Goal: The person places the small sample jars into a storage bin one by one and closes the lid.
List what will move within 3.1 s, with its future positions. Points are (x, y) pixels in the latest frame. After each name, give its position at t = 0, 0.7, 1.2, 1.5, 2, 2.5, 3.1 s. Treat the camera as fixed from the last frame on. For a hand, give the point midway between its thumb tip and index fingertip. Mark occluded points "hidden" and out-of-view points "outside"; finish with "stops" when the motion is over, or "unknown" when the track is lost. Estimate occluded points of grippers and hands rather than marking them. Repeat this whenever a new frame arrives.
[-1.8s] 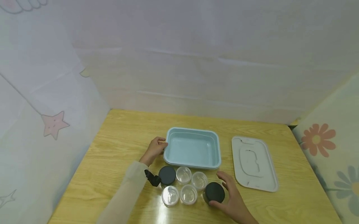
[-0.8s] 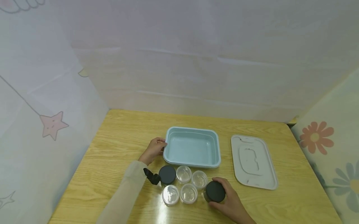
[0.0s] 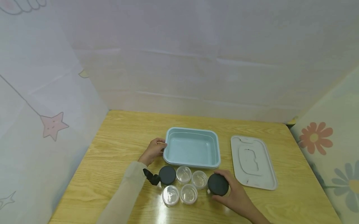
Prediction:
black-lidded jar: (218, 185) (214, 168) (206, 155) (197, 149) (184, 144) (180, 142) (178, 141)
right hand: (216, 186) (213, 168) (205, 154) (197, 148) (184, 142) (181, 141) (179, 140)

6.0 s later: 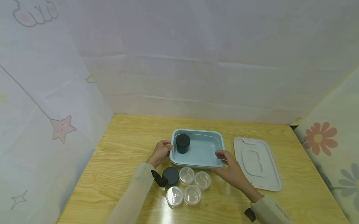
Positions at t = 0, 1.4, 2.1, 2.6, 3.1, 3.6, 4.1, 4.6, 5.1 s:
clear plastic jar: (203, 181) (203, 181) (202, 181) (203, 181) (205, 179) (207, 174) (205, 165) (203, 155) (199, 151)
right hand: (217, 162) (208, 180) (205, 182) (205, 182) (208, 180) (210, 174) (209, 165) (206, 154) (201, 151)

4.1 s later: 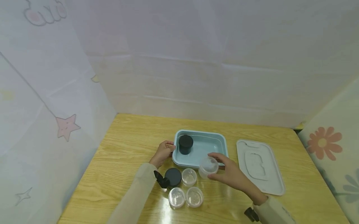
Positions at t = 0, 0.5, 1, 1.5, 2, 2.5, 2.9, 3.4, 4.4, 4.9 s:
clear plastic jar: (208, 167) (206, 156) (201, 153) (195, 154) (191, 154) (189, 154) (188, 154) (184, 155) stops
right hand: (211, 166) (209, 155) (203, 152) (198, 154) (194, 154) (192, 154) (190, 154) (188, 156) (193, 153) (197, 159)

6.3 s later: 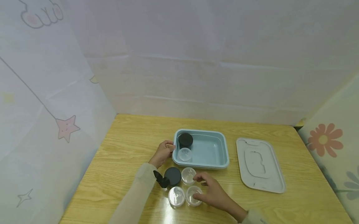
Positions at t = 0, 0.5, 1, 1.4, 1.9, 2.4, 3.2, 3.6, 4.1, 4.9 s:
clear plastic jar: (194, 196) (194, 196) (194, 196) (194, 198) (194, 198) (195, 198) (200, 190) (201, 184) (204, 174) (208, 158)
right hand: (196, 189) (195, 194) (194, 198) (194, 200) (194, 200) (195, 201) (199, 191) (201, 186) (203, 174) (207, 157)

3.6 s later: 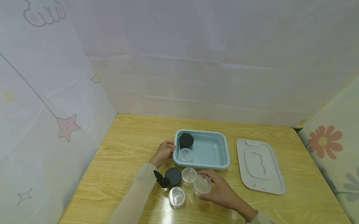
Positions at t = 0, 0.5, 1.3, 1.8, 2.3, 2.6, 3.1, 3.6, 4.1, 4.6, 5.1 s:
clear plastic jar: (202, 185) (205, 175) (209, 159) (207, 150) (203, 145) stops
right hand: (202, 186) (204, 174) (208, 158) (207, 149) (205, 144) (202, 143) (202, 144) (206, 144) (203, 156) (201, 169) (197, 176)

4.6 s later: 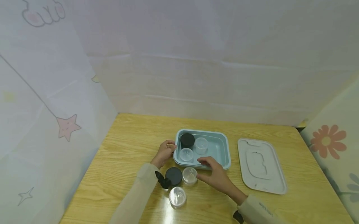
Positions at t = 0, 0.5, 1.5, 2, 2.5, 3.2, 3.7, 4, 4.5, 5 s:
clear plastic jar: (190, 175) (190, 175) (189, 183) (189, 183) (193, 182) (200, 171) (204, 159) (205, 154) (204, 153) (202, 154)
right hand: (201, 169) (197, 176) (191, 184) (190, 185) (194, 183) (200, 171) (204, 159) (206, 154) stops

